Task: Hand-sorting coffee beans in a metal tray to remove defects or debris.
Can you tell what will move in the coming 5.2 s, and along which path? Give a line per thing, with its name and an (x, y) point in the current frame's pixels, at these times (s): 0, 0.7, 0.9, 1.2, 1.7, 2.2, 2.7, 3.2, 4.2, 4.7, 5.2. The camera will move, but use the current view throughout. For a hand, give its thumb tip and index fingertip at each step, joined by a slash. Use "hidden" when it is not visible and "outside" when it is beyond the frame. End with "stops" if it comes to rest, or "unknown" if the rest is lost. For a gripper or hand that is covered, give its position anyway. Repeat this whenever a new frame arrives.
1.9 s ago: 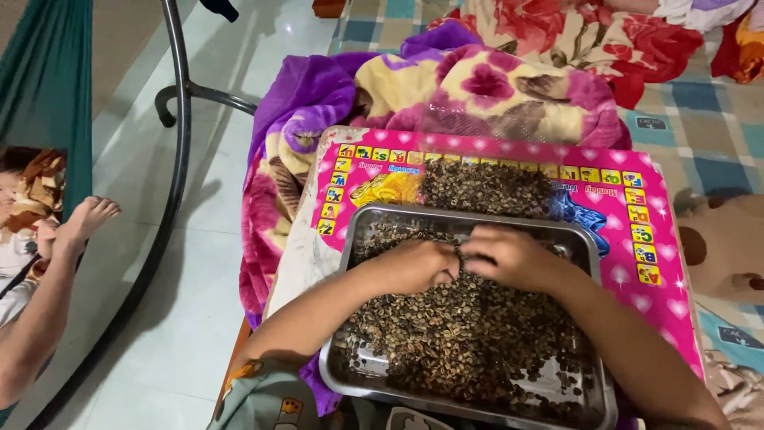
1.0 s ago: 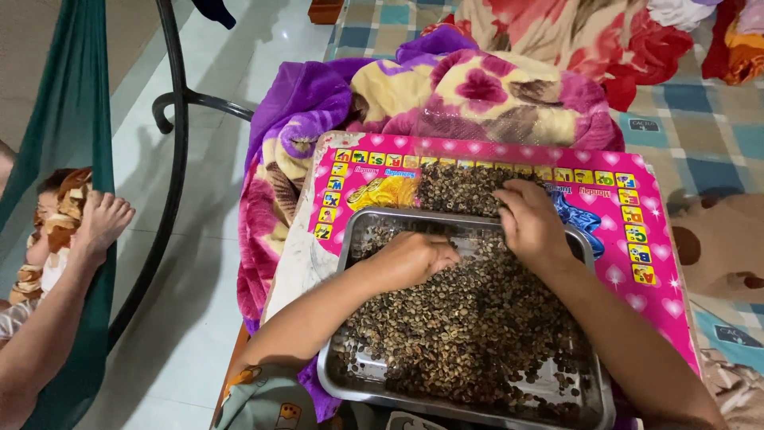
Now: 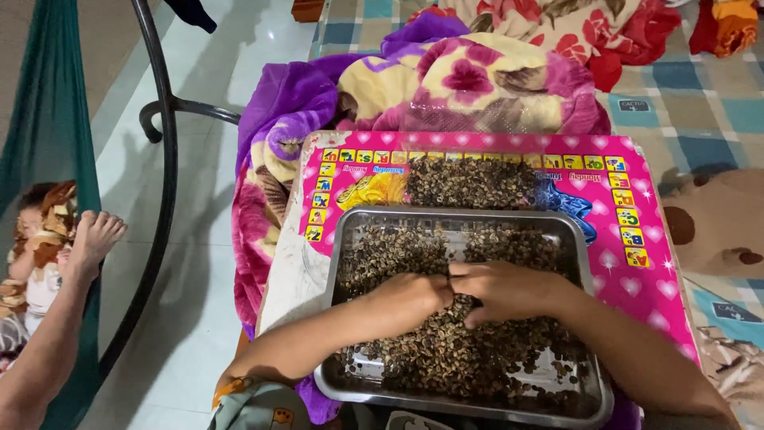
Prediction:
pile of unsorted coffee beans: (449, 327) (450, 319) (452, 317) (444, 310) (444, 309) (442, 316) (452, 310) (457, 319) (447, 298) stops
left hand: (434, 299)/(444, 300) (441, 267)/(438, 265) (443, 267)/(440, 265) (429, 231)/(437, 231) (424, 261)/(428, 236) (384, 344)/(408, 277) (402, 300)/(428, 265) (450, 272)/(448, 267) unknown
right hand: (460, 316)/(448, 293) (460, 249)/(457, 251) (487, 209)/(483, 179) (473, 222)/(460, 216) (466, 233)/(471, 232) (496, 345)/(456, 274) (498, 323)/(479, 276) (473, 264)/(473, 264) unknown

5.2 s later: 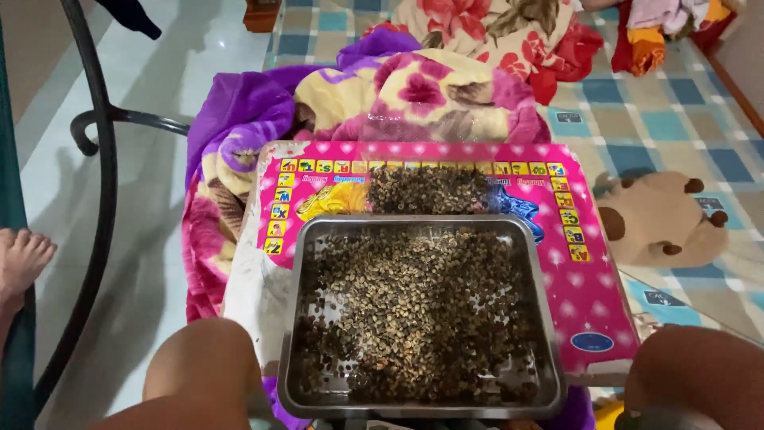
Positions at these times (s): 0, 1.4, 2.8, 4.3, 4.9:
pile of unsorted coffee beans: (418, 311) (420, 325) stops
left hand: (333, 394)/(336, 429) (401, 274)/(410, 281) (397, 275)/(397, 273) (389, 208)/(403, 203) (411, 303)/(403, 291)

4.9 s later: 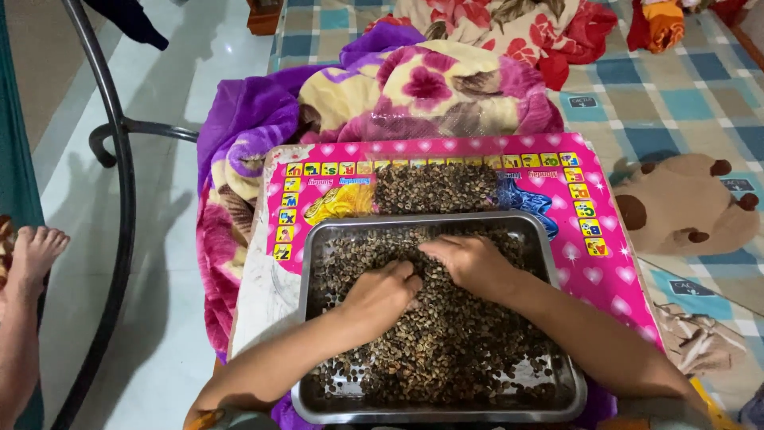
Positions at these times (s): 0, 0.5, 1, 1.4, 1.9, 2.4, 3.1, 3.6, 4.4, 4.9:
left hand: (419, 298)/(411, 286) (415, 296)/(420, 294) (406, 263)/(417, 258) (410, 260)/(412, 255) (406, 227)/(423, 222) (406, 217)/(404, 224) (404, 267)/(406, 262) (407, 266)/(417, 255) (411, 208)/(419, 201) (411, 291)/(410, 285)
right hand: (434, 254)/(418, 249) (439, 244)/(427, 241) (441, 241)/(427, 234) (428, 273)/(435, 274) (426, 267)/(438, 271) (446, 228)/(437, 225) (435, 281)/(423, 272) (429, 266)/(430, 268) (435, 273)/(420, 269) (433, 267)/(432, 273)

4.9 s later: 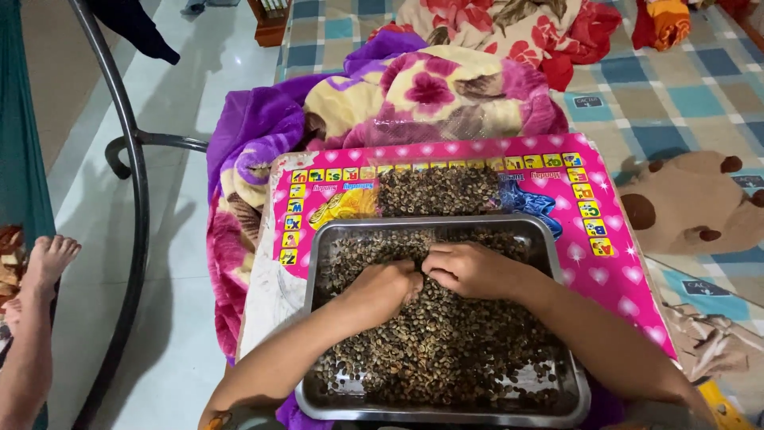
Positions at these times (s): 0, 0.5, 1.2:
left hand: (412, 293)/(412, 288) (401, 274)/(424, 270) (413, 266)/(420, 259)

